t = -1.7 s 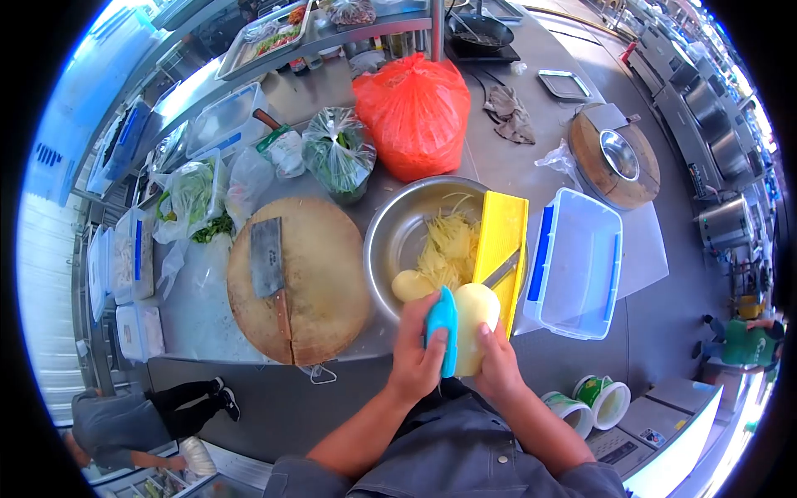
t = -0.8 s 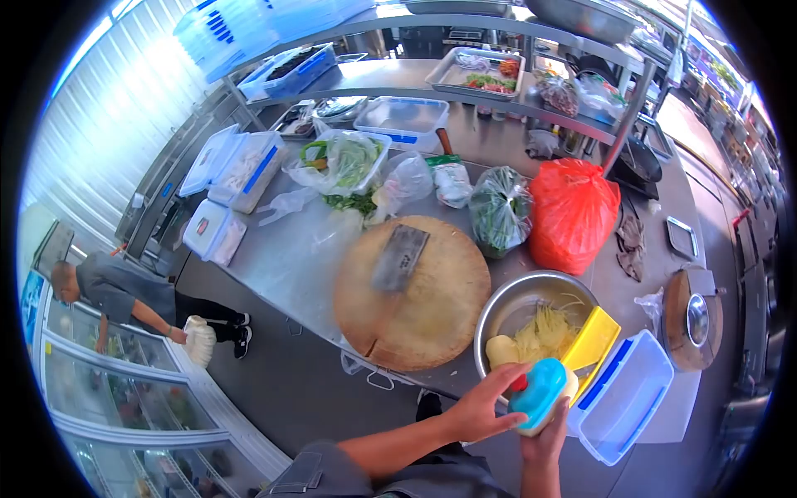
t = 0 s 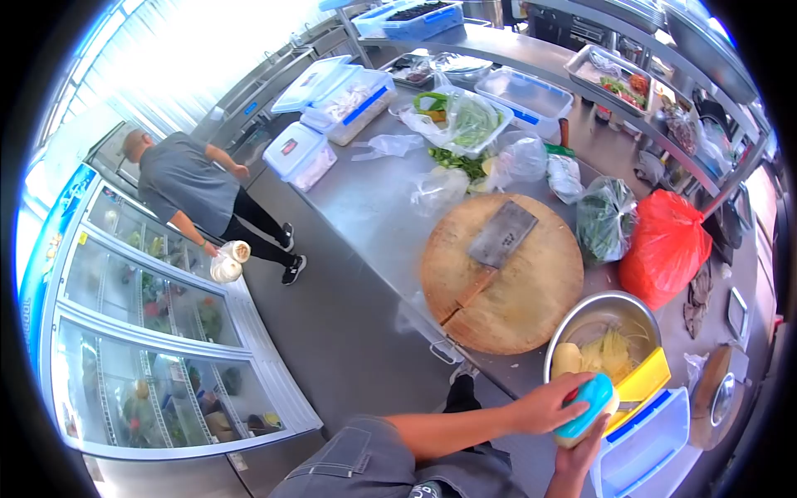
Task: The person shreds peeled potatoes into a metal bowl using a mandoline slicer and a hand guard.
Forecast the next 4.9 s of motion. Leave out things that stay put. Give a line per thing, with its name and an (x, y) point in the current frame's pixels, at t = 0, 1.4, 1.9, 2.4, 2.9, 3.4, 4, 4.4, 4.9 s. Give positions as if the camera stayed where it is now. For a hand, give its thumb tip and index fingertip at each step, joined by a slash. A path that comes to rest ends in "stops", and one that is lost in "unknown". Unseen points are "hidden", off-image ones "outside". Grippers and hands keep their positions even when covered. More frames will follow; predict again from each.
large peeled potato: (604, 411) (587, 399) (599, 413) (593, 412) (594, 412) (597, 411) (597, 411) (593, 410) (592, 402)
blue hand guard: (584, 407) (569, 367) (584, 381) (579, 380) (578, 381) (581, 380) (580, 381) (576, 380) (575, 372)
yellow mandoline slicer: (641, 386) (641, 386) (619, 406) stops
left hand: (583, 404)/(592, 373) (589, 368)/(598, 372) (608, 385)/(616, 393) (603, 384)/(613, 391) (603, 385)/(610, 392) (605, 385)/(613, 392) (605, 384)/(613, 391) (603, 383)/(609, 388) (598, 376)/(605, 379)
right hand: (610, 417)/(594, 398) (578, 466)/(585, 466) (571, 443)/(563, 439) (572, 439)/(566, 436) stops

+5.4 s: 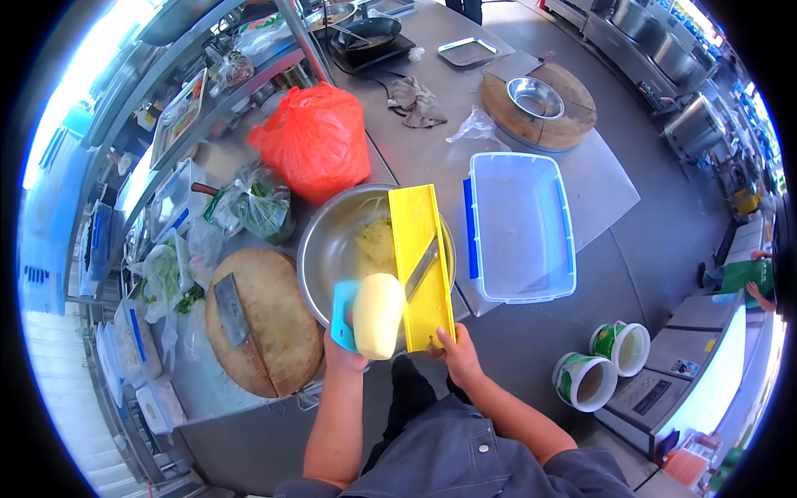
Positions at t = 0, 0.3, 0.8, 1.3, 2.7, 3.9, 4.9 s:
large peeled potato: (377, 316) (379, 322) (425, 309) (406, 322) (417, 246) (421, 250) (425, 269)
blue hand guard: (344, 315) (347, 321) (286, 335) (269, 324) stops
left hand: (341, 304)/(362, 289) (332, 307)/(350, 295) (268, 325)/(266, 311) (311, 316)/(290, 289) (422, 268)/(406, 236) (424, 271)/(409, 239) (431, 290)/(416, 256)
right hand: (439, 329)/(438, 326) (453, 322)/(459, 304) (424, 307)/(423, 296) (403, 334)/(410, 304) (433, 332)/(435, 337) stops

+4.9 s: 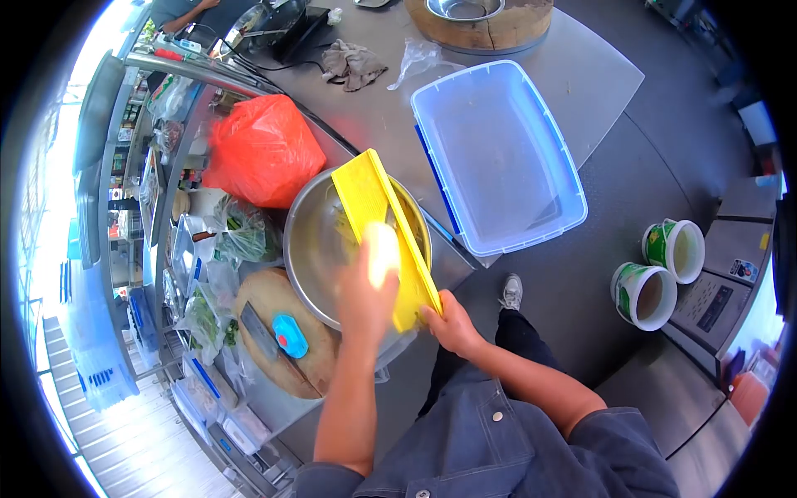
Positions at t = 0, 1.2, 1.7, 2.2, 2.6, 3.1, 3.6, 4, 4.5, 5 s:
large peeled potato: (380, 253) (372, 231) (395, 287) (390, 268) (390, 270) (368, 219) (356, 195) (290, 245) (251, 321) (271, 330)
yellow mandoline slicer: (392, 238) (392, 244) (384, 237) (384, 233) (385, 234) (388, 244) (381, 242) (364, 262) (321, 294) (329, 275)
left hand: (393, 274)/(366, 242) (384, 251)/(358, 223) (410, 303)/(383, 273) (403, 286)/(376, 254) (403, 287)/(378, 254) (377, 232)/(353, 208) (363, 204)/(339, 185) (265, 258)/(295, 245) (235, 352)/(254, 311) (254, 360)/(274, 323)
right hand: (421, 308)/(432, 308) (418, 312)/(426, 307) (418, 315)/(427, 310) (419, 315)/(427, 309) (419, 318)/(428, 312) (415, 318)/(423, 313) (413, 322)/(424, 316) (398, 334)/(410, 323) (359, 353)/(366, 346) (368, 340)/(369, 332)

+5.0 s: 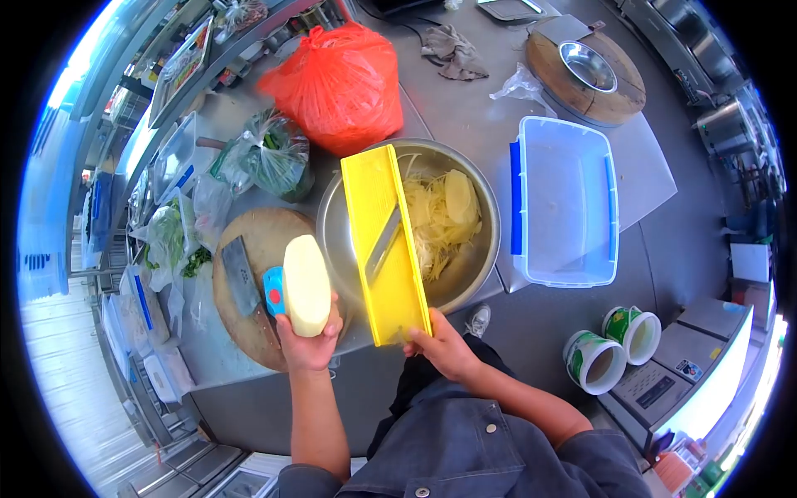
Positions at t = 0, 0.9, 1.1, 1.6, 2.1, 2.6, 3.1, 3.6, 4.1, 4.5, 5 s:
large peeled potato: (306, 285) (311, 291) (312, 293) (322, 295) (421, 310) (437, 292) (427, 287) (396, 292) (388, 306) (374, 292) (412, 295)
blue hand guard: (274, 291) (274, 291) (274, 291) (274, 291) (274, 291) (283, 292) (299, 305) (360, 324) (362, 320) (358, 297) (399, 297)
yellow mandoline slicer: (385, 245) (386, 242) (391, 248) (404, 246) (404, 246) (404, 246) (404, 246) (404, 246) (404, 246) (404, 246) (411, 248)
left hand: (273, 317)/(309, 276) (273, 315)/(315, 285) (277, 318)/(317, 291) (291, 320)/(319, 293) (411, 346)/(386, 298) (285, 309)/(259, 294) (256, 308)/(270, 289) (336, 330)/(324, 291) (340, 313)/(346, 290) (353, 291)/(344, 270) (406, 296)/(399, 278)
right hand: (411, 329)/(408, 320) (410, 320)/(407, 314) (408, 324)/(406, 319) (435, 338)/(454, 305) (420, 310)/(404, 299) (446, 300)/(434, 283) (440, 283)/(427, 275) (407, 282)/(393, 277) (394, 315)/(387, 300) (429, 337)/(437, 334) (416, 329)/(413, 321)

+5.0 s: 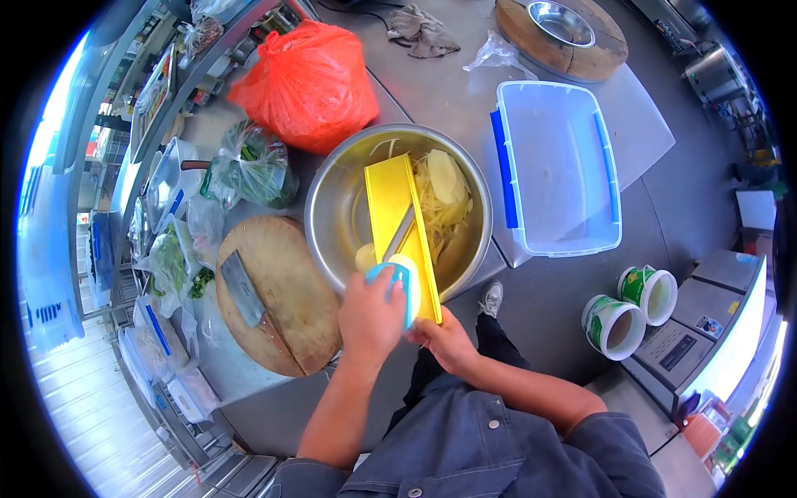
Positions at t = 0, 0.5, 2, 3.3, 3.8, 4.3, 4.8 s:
large peeled potato: (405, 286) (395, 206) (387, 192) (388, 203) (395, 194) (347, 237) (293, 270)
blue hand guard: (395, 289) (386, 196) (385, 180) (388, 199) (394, 183) (340, 256) (302, 293)
yellow mandoline slicer: (401, 237) (407, 241) (409, 240) (411, 239) (412, 244) (404, 243) (365, 247)
left hand: (398, 288)/(390, 270) (384, 185)/(378, 179) (384, 171)/(375, 166) (387, 188)/(378, 181) (393, 172)/(383, 168) (329, 234)/(337, 223) (324, 280)/(292, 255)
right hand: (417, 319)/(414, 311) (420, 320)/(417, 313) (422, 322)/(419, 316) (424, 321)/(419, 316) (421, 323)/(418, 318) (424, 331)/(420, 320) (397, 339)/(388, 325)

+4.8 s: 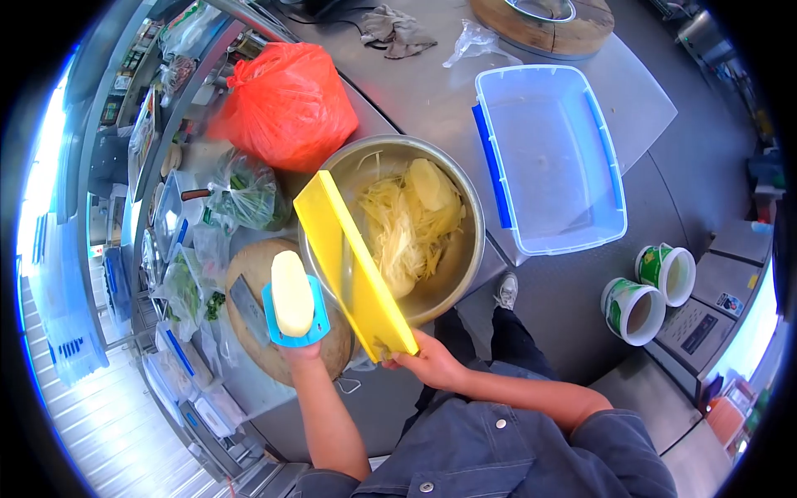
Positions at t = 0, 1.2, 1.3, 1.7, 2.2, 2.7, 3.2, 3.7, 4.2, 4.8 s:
large peeled potato: (291, 293) (359, 315) (357, 307) (307, 264) (345, 318) (320, 248) (335, 314) (339, 314) (337, 308) (293, 269)
blue hand guard: (296, 317) (345, 334) (341, 323) (285, 283) (327, 341) (301, 260) (320, 333) (283, 323) (289, 318) (289, 318)
yellow mandoline slicer: (354, 266) (337, 276) (339, 275) (335, 288) (335, 282) (342, 283) (333, 282) (333, 277) (332, 273) (332, 283)
left hand: (317, 303)/(284, 281) (347, 334)/(334, 321) (344, 324)/(329, 312) (273, 275)/(271, 262) (314, 339)/(307, 326) (300, 257)/(290, 249) (307, 329)/(302, 315) (271, 322)/(264, 314) (347, 327)/(315, 307) (295, 311)/(265, 295)
right hand: (393, 354)/(385, 340) (381, 352)/(378, 346) (380, 351)/(377, 345) (382, 350)/(379, 345) (378, 352)/(375, 347) (380, 351)/(378, 345) (379, 352)/(377, 347) (375, 348)/(372, 344) stops

